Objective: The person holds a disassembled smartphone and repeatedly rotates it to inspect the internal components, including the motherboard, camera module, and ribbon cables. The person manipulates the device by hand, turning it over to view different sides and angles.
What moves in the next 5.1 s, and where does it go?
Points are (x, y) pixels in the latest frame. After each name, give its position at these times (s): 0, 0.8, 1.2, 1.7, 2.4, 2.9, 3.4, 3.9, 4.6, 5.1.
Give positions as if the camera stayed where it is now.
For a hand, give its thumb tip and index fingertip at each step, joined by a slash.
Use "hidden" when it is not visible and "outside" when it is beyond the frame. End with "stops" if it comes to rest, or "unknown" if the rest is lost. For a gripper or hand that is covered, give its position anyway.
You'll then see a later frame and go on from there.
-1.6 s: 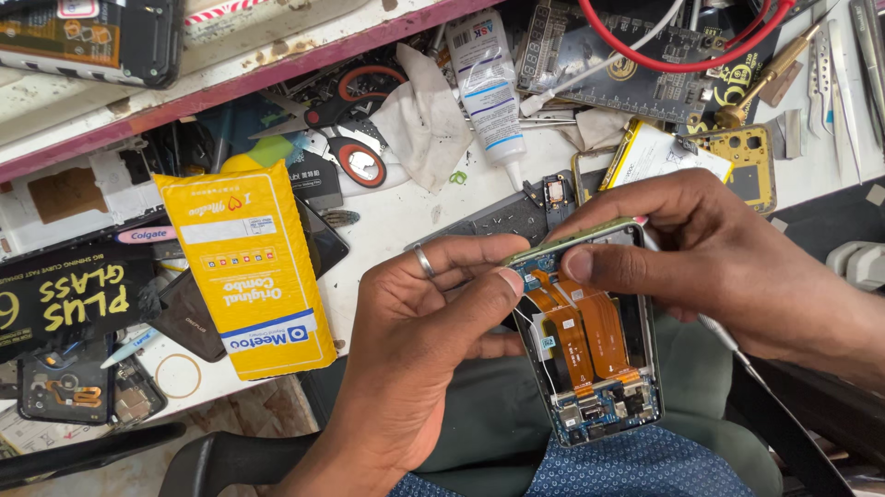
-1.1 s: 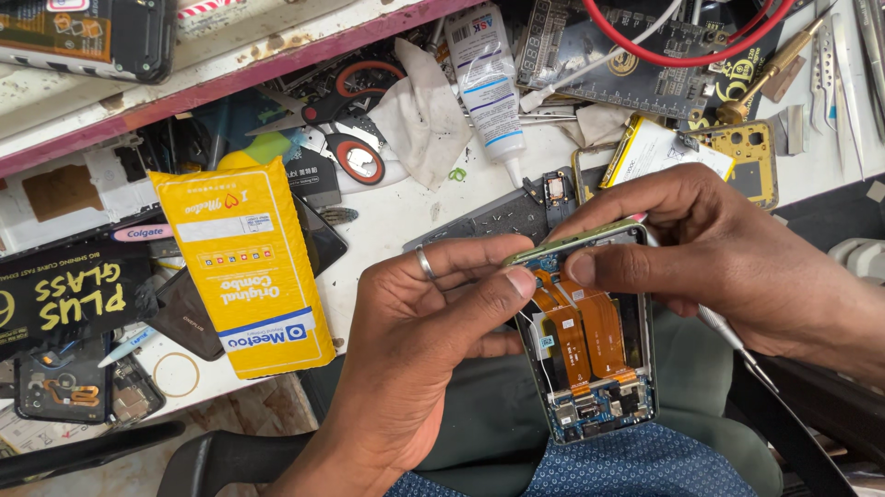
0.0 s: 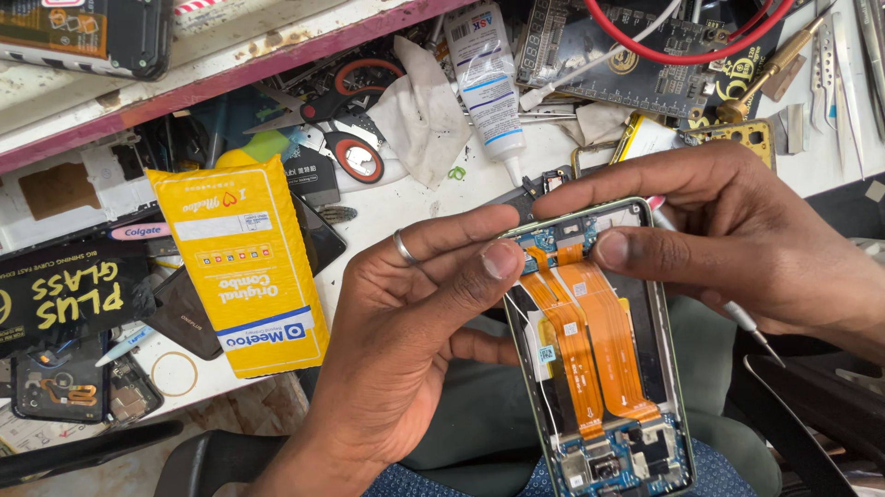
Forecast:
opened green smartphone: (597, 348) (599, 343) (594, 335) (587, 335) (580, 328) (577, 328) (583, 333) (576, 330) (579, 339) (575, 352)
precision screwdriver with red cap: (726, 304) (698, 225) (700, 231) hidden hidden (691, 197) (694, 199) (685, 217) (682, 238) (661, 259)
left hand: (496, 259)/(515, 222) (493, 258)/(512, 221) (533, 296)/(519, 215) (532, 292)/(511, 213) (529, 292)/(506, 222) (522, 286)/(502, 221) (526, 288)/(504, 220) (517, 285)/(499, 223) (501, 270)/(505, 235) (508, 273)/(511, 240)
right hand: (611, 246)/(565, 217) (609, 250)/(582, 226) (611, 246)/(582, 212) (612, 249)/(590, 221) (624, 247)/(592, 229) (618, 250)/(586, 226) (614, 253)/(581, 224) (608, 264)/(569, 231) (602, 292)/(561, 256) (575, 304)/(561, 215)

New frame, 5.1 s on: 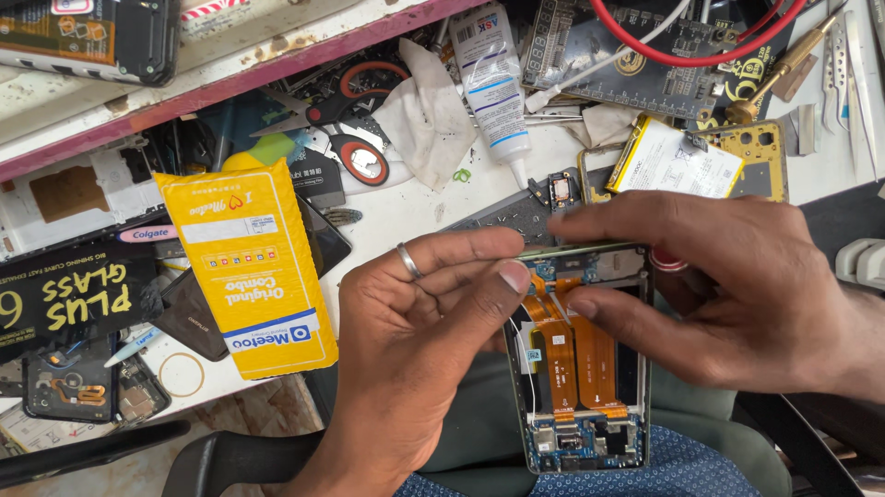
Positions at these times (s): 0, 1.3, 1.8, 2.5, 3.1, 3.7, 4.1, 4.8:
opened green smartphone: (581, 356) (581, 324) (576, 279) (609, 335) (599, 355) (598, 379) (604, 390) (605, 348)
precision screwdriver with red cap: (669, 262) (694, 250) (783, 329) (836, 365) (762, 313) (744, 285) (745, 285) (763, 367)
left hand: (514, 276)/(516, 242) (531, 287)/(525, 248) (569, 331)/(549, 308) (595, 355)/(556, 317) (555, 328)/(533, 283) (558, 328)/(538, 296) (557, 328)/(540, 293) (551, 339)/(555, 301)
right hand: (581, 307)/(568, 217) (604, 273)/(580, 246) (633, 304)/(598, 273) (672, 342)/(653, 287) (628, 316)/(655, 257) (640, 295)/(641, 265) (638, 302)/(629, 274) (628, 353)/(639, 287)

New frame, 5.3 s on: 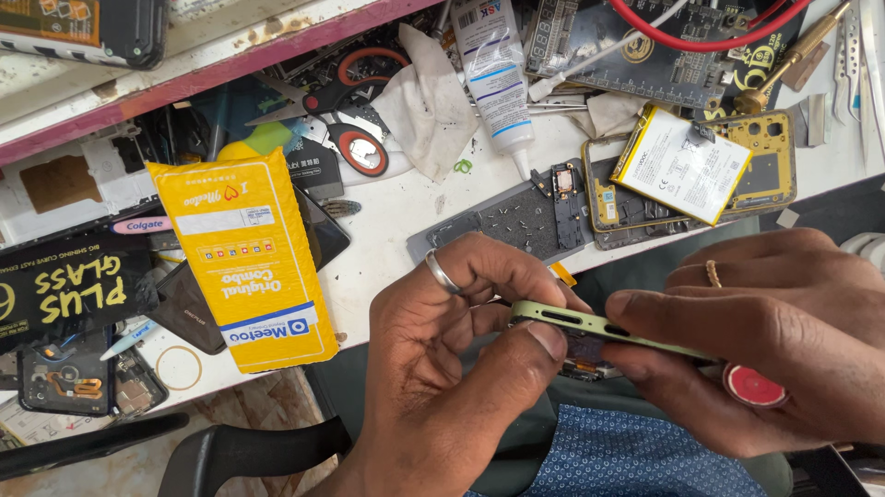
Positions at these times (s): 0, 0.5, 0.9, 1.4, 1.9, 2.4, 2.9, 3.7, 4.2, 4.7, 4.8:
opened green smartphone: (595, 342) (591, 343) (591, 341) (590, 340) (594, 337) (593, 336) (591, 337) (589, 345) (588, 344) (584, 353) (586, 359)
precision screwdriver with red cap: (756, 384) (754, 370) (750, 361) (750, 362) (755, 358) (753, 357) (753, 350) (743, 328) (741, 336) (742, 312) (749, 282)
left hand: (551, 331)/(554, 306) (544, 345)/(546, 303) (548, 340)/(547, 300) (547, 338)/(551, 290) (552, 333)/(551, 301) (550, 334)/(552, 292) (542, 331)/(546, 291) (545, 320)/(537, 294) (544, 326)/(539, 296) (553, 318)/(541, 296) (554, 324)/(544, 274)
right hand: (611, 364)/(614, 299) (621, 357)/(632, 294) (617, 350)/(639, 289) (620, 347)/(636, 288) (617, 354)/(627, 278) (615, 349)/(635, 283) (613, 344)/(644, 281) (615, 321)/(633, 265) (613, 330)/(633, 276) (621, 314)/(634, 264) (632, 292)/(631, 252)

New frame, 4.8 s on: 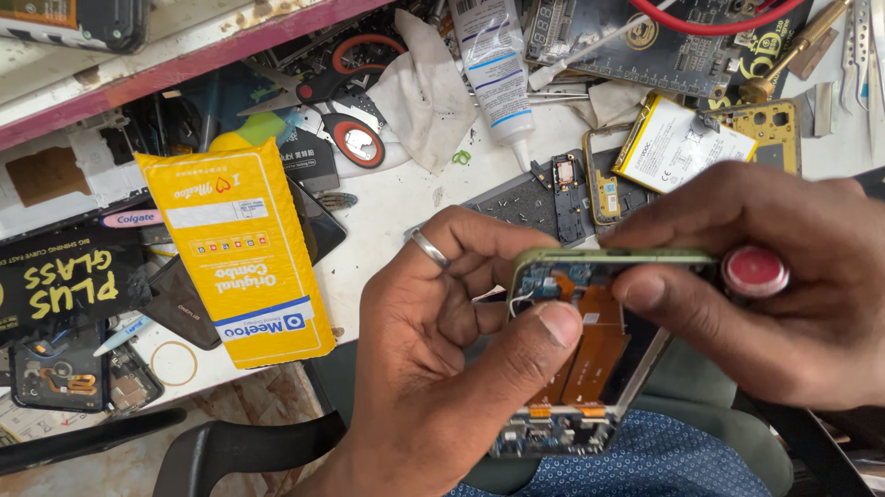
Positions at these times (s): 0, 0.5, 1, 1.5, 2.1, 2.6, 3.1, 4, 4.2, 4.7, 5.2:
opened green smartphone: (588, 352) (591, 366) (588, 349) (587, 322) (584, 320) (580, 326) (583, 323) (594, 295) (591, 306) (604, 324) (604, 334)
precision screwdriver with red cap: (755, 272) (730, 246) (745, 260) (743, 297) (730, 405) (722, 413) (714, 421) (740, 333) (754, 296) (770, 225) (753, 223)
left hand: (555, 316)/(545, 265) (555, 312)/(545, 248) (539, 293)/(511, 246) (553, 281)/(514, 267) (558, 311)/(517, 288) (553, 324)/(507, 291) (557, 304)/(516, 303) (551, 306)/(565, 283) (552, 293)/(570, 242) (550, 305)/(578, 279) (560, 327)/(590, 306)
right hand: (634, 283)/(633, 243) (639, 267)/(616, 249) (642, 273)/(628, 246) (621, 300)/(629, 249) (609, 361)/(609, 298) (590, 369)/(598, 307) (590, 363)/(603, 293) (613, 313)/(630, 253) (625, 280)/(644, 223) (651, 231)/(650, 204) (645, 234)/(634, 208)

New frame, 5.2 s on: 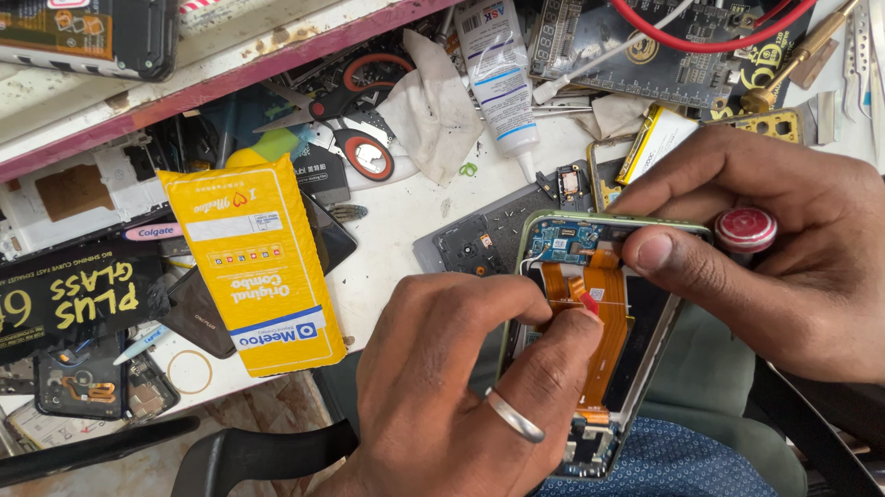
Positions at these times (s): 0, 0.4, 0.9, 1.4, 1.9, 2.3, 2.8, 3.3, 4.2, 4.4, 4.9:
opened green smartphone: (602, 338) (591, 335) (592, 345) (551, 324) (533, 282) (523, 276) (510, 275) (508, 283) (542, 288) (588, 296) (561, 304)
precision screwdriver with red cap: (744, 231) (729, 246) (717, 243) (703, 255) (678, 309) (670, 334) (667, 342) (668, 362) (675, 332) (684, 328) (695, 329)
left hand: (558, 332)/(584, 311) (548, 296)/(566, 271) (573, 305)/(561, 261) (558, 302)/(532, 261) (617, 352)/(615, 285) (557, 300)/(569, 276) (559, 322)/(577, 309) (597, 365)/(599, 311) (530, 327)/(568, 289) (566, 306)/(552, 277) (536, 306)/(542, 267)
right hand: (641, 242)/(631, 217) (635, 268)/(621, 236) (632, 264)/(613, 239) (625, 275)/(579, 244) (597, 343)/(554, 260) (597, 372)/(567, 265) (601, 364)/(556, 265) (598, 357)/(577, 278) (591, 337)/(568, 253) (599, 325)/(573, 245) (598, 319)/(577, 250)

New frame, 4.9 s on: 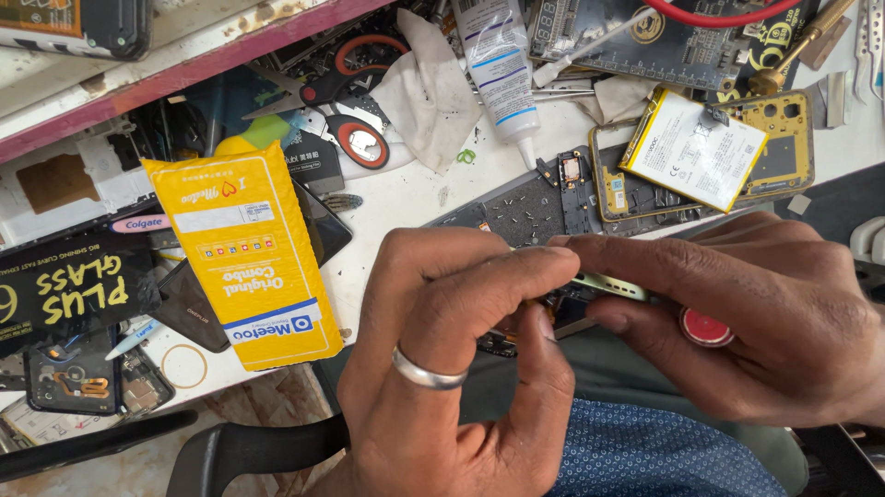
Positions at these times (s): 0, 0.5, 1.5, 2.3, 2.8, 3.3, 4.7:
opened green smartphone: (564, 301) (570, 296) (556, 270) (552, 293) (560, 289) (561, 307) (551, 274)
precision screwdriver with red cap: (707, 327) (710, 317) (718, 283) (716, 274) (697, 328) (676, 379) (700, 316)
left hand: (537, 304)/(546, 263) (537, 299)/(549, 262) (539, 291)/(577, 269) (559, 302)/(548, 258) (518, 285)/(504, 260) (519, 287)/(532, 263) (521, 294)/(541, 280)
right hand: (602, 315)/(581, 242) (605, 309)/(578, 235) (621, 279)/(580, 217) (618, 274)/(584, 214) (603, 316)/(578, 242) (584, 344)/(573, 267) (596, 310)/(577, 238)

